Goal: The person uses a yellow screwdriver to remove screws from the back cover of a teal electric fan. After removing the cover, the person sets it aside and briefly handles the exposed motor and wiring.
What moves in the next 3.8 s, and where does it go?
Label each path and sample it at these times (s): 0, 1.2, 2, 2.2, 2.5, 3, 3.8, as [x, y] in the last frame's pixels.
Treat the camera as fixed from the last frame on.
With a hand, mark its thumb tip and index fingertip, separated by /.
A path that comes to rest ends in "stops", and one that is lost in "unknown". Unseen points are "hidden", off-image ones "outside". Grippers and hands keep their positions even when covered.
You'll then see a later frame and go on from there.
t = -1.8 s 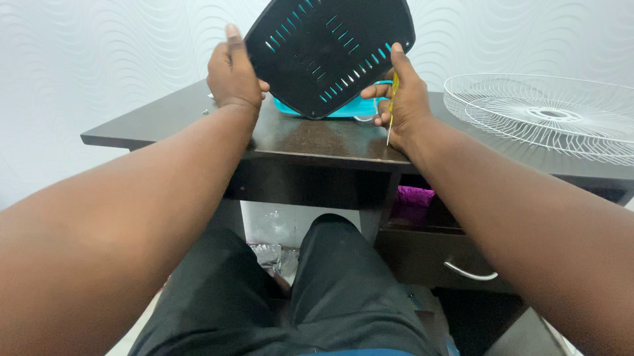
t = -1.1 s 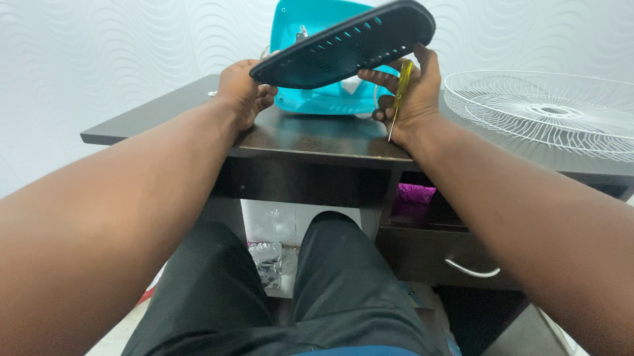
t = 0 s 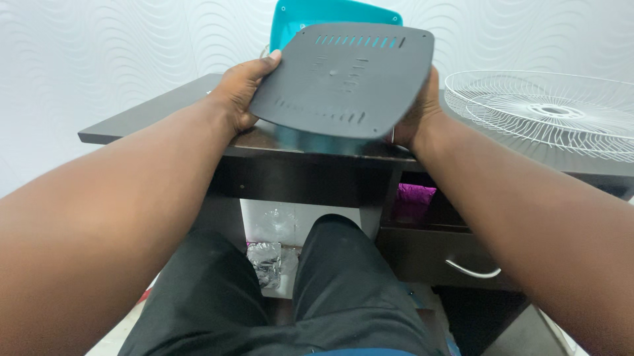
dark grey vented fan base cover: [342, 79] [293, 51] [321, 62] [320, 62] [328, 60] [337, 62] [337, 62]
yellow screwdriver: [393, 134] [395, 87] [426, 62] [420, 68] [414, 71] stops
white power cord: hidden [379, 92] [401, 67] [399, 66] [401, 70] hidden hidden
left hand: [278, 51]/[293, 64] [214, 48]/[234, 66] [270, 51]/[257, 56] [266, 50]/[258, 55] [280, 56]/[265, 57] [275, 66]/[264, 56] [278, 66]/[266, 53]
right hand: [401, 53]/[361, 65] [380, 120]/[395, 116] [417, 70]/[421, 73] [413, 71]/[418, 73] [404, 71]/[411, 72] [393, 74]/[400, 88] [393, 71]/[404, 65]

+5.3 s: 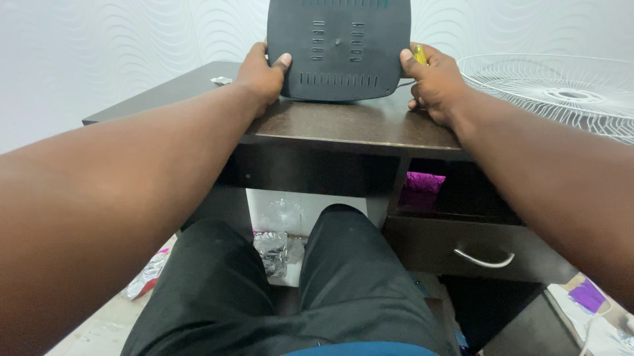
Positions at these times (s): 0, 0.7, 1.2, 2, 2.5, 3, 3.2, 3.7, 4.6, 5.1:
yellow screwdriver: [420, 56] [416, 63] [414, 65] [411, 66] stops
left hand: [288, 55]/[275, 48] [293, 58]/[275, 49] [257, 45]/[255, 49] [236, 79]/[236, 78] [308, 68]/[303, 60] [365, 93]/[367, 82] [367, 95]/[369, 82] [373, 92]/[370, 81] [377, 96]/[367, 84] [377, 97]/[360, 83]
right hand: [403, 52]/[401, 46] [392, 63]/[404, 60] [385, 71]/[399, 68] [382, 71]/[397, 71] [380, 72]/[395, 74] [379, 70]/[391, 74] [377, 75]/[389, 75] stops

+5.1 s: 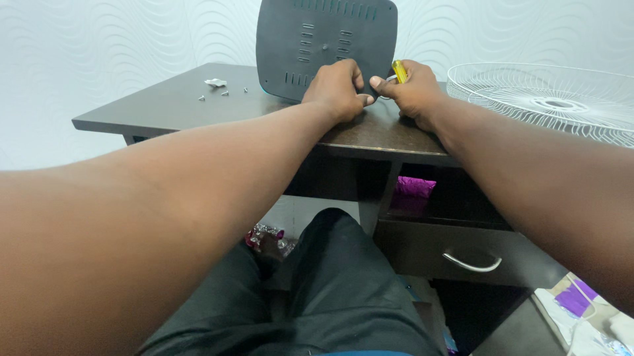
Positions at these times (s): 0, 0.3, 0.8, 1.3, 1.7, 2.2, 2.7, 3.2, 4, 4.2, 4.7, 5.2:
dark grey vented fan base cover: [326, 46] [326, 46] [333, 48] [334, 50] stops
yellow screwdriver: [400, 72] [400, 72] [407, 70] [408, 72] [432, 60] [406, 92] [411, 96] [407, 99] [414, 97] [414, 97] [412, 99] [411, 101]
left hand: [371, 102]/[354, 87] [374, 104]/[356, 91] [301, 50]/[253, 32] [306, 67]/[269, 53] [307, 67]/[270, 54] [307, 67]/[272, 55] [306, 69]/[272, 55] [306, 69]/[270, 56] [307, 70]/[272, 56] [307, 70]/[273, 56] [306, 68]/[272, 61] [305, 67]/[275, 61]
right hand: [370, 81]/[384, 82] [372, 81]/[386, 83] [382, 76]/[392, 76] [382, 78]/[393, 77] [419, 57]/[413, 68] [402, 78]/[404, 87] [405, 101]/[411, 95] [399, 100]/[410, 93] [405, 98]/[415, 98] stops

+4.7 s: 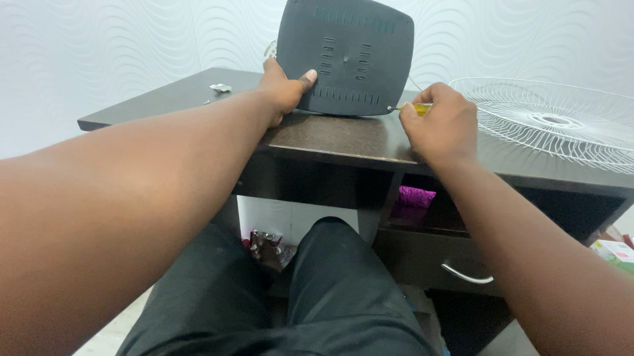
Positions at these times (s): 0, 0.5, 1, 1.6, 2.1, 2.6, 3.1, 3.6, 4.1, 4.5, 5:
yellow screwdriver: [418, 109] [416, 111] [405, 110] [408, 114] [408, 112] [408, 113] [403, 114] [404, 114] [405, 114] [411, 113] [411, 113]
right hand: [407, 106]/[418, 105] [409, 106]/[419, 109] [412, 110]/[425, 124] [405, 116]/[423, 110] [402, 115]/[419, 108] [402, 116]/[418, 97] [407, 119]/[412, 44] [399, 121]/[407, 98] [401, 120]/[421, 110] [406, 113]/[425, 108] [401, 104]/[427, 111]

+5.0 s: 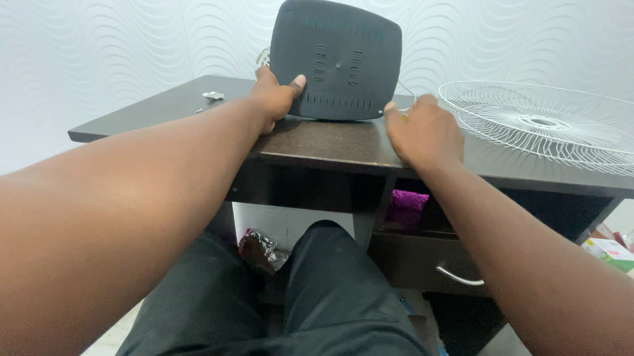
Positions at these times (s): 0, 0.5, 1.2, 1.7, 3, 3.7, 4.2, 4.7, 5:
left hand: [303, 77]/[273, 71] [301, 77]/[275, 74] [301, 77]/[276, 76] [298, 74]/[279, 75] [287, 61]/[285, 70] [285, 62]/[288, 74] [289, 63]/[280, 73] [271, 58]/[257, 73] [214, 94]/[195, 88]
right hand: [391, 107]/[416, 114] [399, 109]/[411, 126] [397, 117]/[414, 112] [400, 115]/[408, 127] [398, 120]/[414, 112] [396, 121]/[404, 118] [391, 117]/[405, 125] [382, 121]/[399, 124] [384, 122]/[399, 125]

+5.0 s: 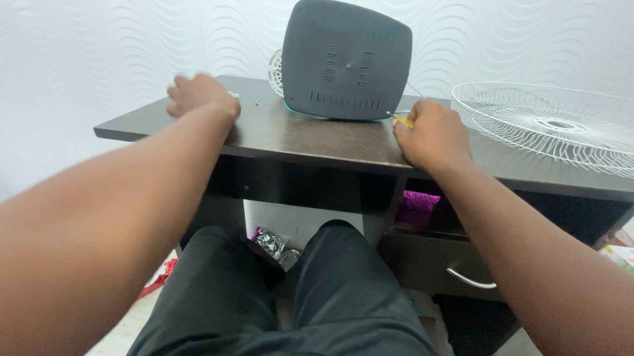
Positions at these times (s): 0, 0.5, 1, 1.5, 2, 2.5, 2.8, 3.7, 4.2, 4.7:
yellow screwdriver: [404, 122] [405, 121] [390, 98] [417, 75] [403, 73] [409, 74] [409, 73] [372, 28] [370, 52] [389, 74]
left hand: [228, 94]/[210, 88] [232, 99]/[222, 96] [238, 77]/[246, 76] [271, 75]/[271, 84] [286, 83]/[282, 89] [285, 82]/[282, 88] [283, 79]/[282, 86] [288, 84]/[288, 86] stops
right hand: [396, 123]/[412, 126] [398, 123]/[413, 125] [401, 102]/[408, 110] [390, 84]/[413, 98] [380, 91]/[403, 93] [382, 89]/[401, 92] [395, 75]/[409, 89] [366, 34]/[369, 7] [362, 58]/[368, 14] [378, 76]/[391, 83]

